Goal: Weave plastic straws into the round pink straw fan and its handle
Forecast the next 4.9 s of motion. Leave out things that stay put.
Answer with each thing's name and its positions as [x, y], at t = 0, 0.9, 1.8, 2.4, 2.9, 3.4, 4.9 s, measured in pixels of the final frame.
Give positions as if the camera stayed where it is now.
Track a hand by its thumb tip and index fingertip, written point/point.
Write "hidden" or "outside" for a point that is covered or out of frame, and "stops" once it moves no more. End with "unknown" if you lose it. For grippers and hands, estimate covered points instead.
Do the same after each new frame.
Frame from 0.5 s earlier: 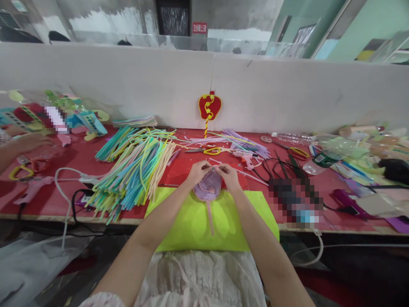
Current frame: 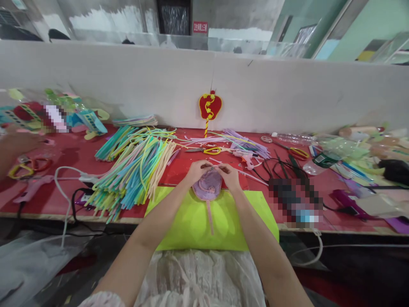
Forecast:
round pink straw fan with handle: [207, 185] [207, 185] [206, 183] [208, 172] [215, 153] [214, 150] [212, 150]
small pink flower ornament: hidden hidden [198, 157] [198, 147] [210, 128] [214, 123] [213, 124]
left hand: [213, 168]/[213, 167] [211, 170]/[211, 169] [198, 158]/[197, 158] [197, 149]/[198, 147] [210, 130]/[210, 131] [213, 124]/[211, 126] [213, 127]/[212, 128]
right hand: [216, 168]/[216, 168] [215, 170]/[214, 169] [221, 172]/[222, 178] [221, 167]/[220, 165] [232, 152]/[232, 148] [218, 163]/[218, 158] [216, 166]/[216, 160]

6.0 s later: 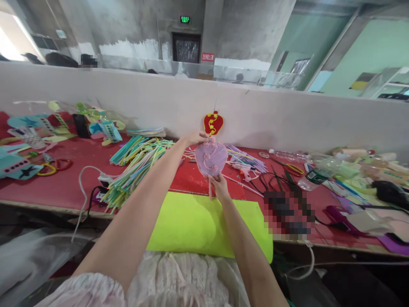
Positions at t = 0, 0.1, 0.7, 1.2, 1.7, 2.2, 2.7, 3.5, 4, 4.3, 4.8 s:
round pink straw fan with handle: [212, 159] [212, 159] [211, 158] [216, 154] [212, 152] [215, 152] stops
small pink flower ornament: [213, 139] [213, 139] [212, 139] [212, 133] [211, 129] [214, 131] [215, 133] stops
left hand: [211, 142]/[210, 142] [212, 142]/[211, 142] [211, 142]/[211, 141] [211, 135]/[211, 136] [210, 131]/[212, 131] [212, 133]/[213, 133] [214, 134]/[215, 135] stops
right hand: [210, 177]/[212, 172] [211, 177]/[212, 173] [211, 176]/[210, 173] [214, 174]/[212, 176] [217, 175]/[217, 168] [218, 173]/[221, 175] [218, 173]/[222, 172] stops

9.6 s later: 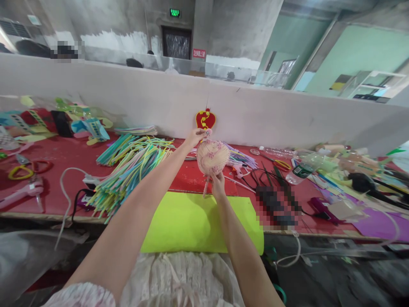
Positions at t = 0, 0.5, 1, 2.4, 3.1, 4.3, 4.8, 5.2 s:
small pink flower ornament: [209, 133] [214, 138] [216, 139] [214, 139] [215, 139] hidden hidden [183, 162]
left hand: [209, 133]/[209, 134] [214, 139]/[213, 140] stops
right hand: [210, 173]/[214, 165] [209, 171]/[211, 166] [209, 172]/[210, 170] [209, 172]/[210, 168] [209, 172]/[210, 170] [218, 170]/[219, 170] [216, 171]/[217, 170] [214, 171]/[216, 168]

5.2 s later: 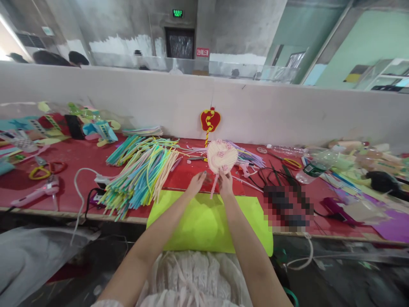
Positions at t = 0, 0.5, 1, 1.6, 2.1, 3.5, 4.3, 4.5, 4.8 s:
round pink straw fan with handle: [222, 157] [210, 150] [202, 150] [219, 155] [203, 162] [205, 173] stops
left hand: [205, 172]/[209, 175] [210, 181]/[210, 179] [206, 180]/[203, 179] [211, 182]/[208, 182] [197, 171]/[197, 169] [182, 171]/[182, 164] [199, 178]/[198, 171] [199, 179]/[198, 172] [198, 176]/[197, 168]
right hand: [220, 170]/[222, 167] [217, 170]/[214, 167] [207, 177]/[205, 171] [213, 173]/[211, 176] [208, 175]/[206, 178] [211, 174]/[210, 178] [228, 174]/[226, 172] [230, 175]/[228, 173] [234, 161]/[231, 160]

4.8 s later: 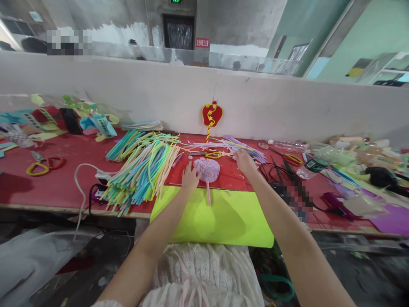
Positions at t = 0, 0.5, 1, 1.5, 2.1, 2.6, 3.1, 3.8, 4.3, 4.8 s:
round pink straw fan with handle: [207, 170] [207, 170] [207, 170] [207, 169] [207, 170] [207, 161] [221, 156] [225, 154] [225, 155] [229, 156]
long pale pink straw: hidden [214, 139] [195, 171] [180, 177] [178, 176] [176, 171] [188, 173] [182, 170] [182, 170] [183, 162]
left hand: [201, 171]/[199, 163] [208, 172]/[208, 164] [204, 168]/[208, 167] [200, 166]/[204, 164] [194, 163]/[197, 161] [198, 165]/[200, 164] [206, 171]/[207, 169] [203, 168]/[203, 167] [203, 167]/[202, 166] [207, 173]/[208, 168]
right hand: [237, 156]/[234, 155] [237, 151]/[238, 150] [222, 167]/[220, 167] [213, 171]/[211, 177] [203, 182]/[204, 185] [211, 171]/[211, 175] [215, 169]/[213, 171] [219, 165]/[212, 167] stops

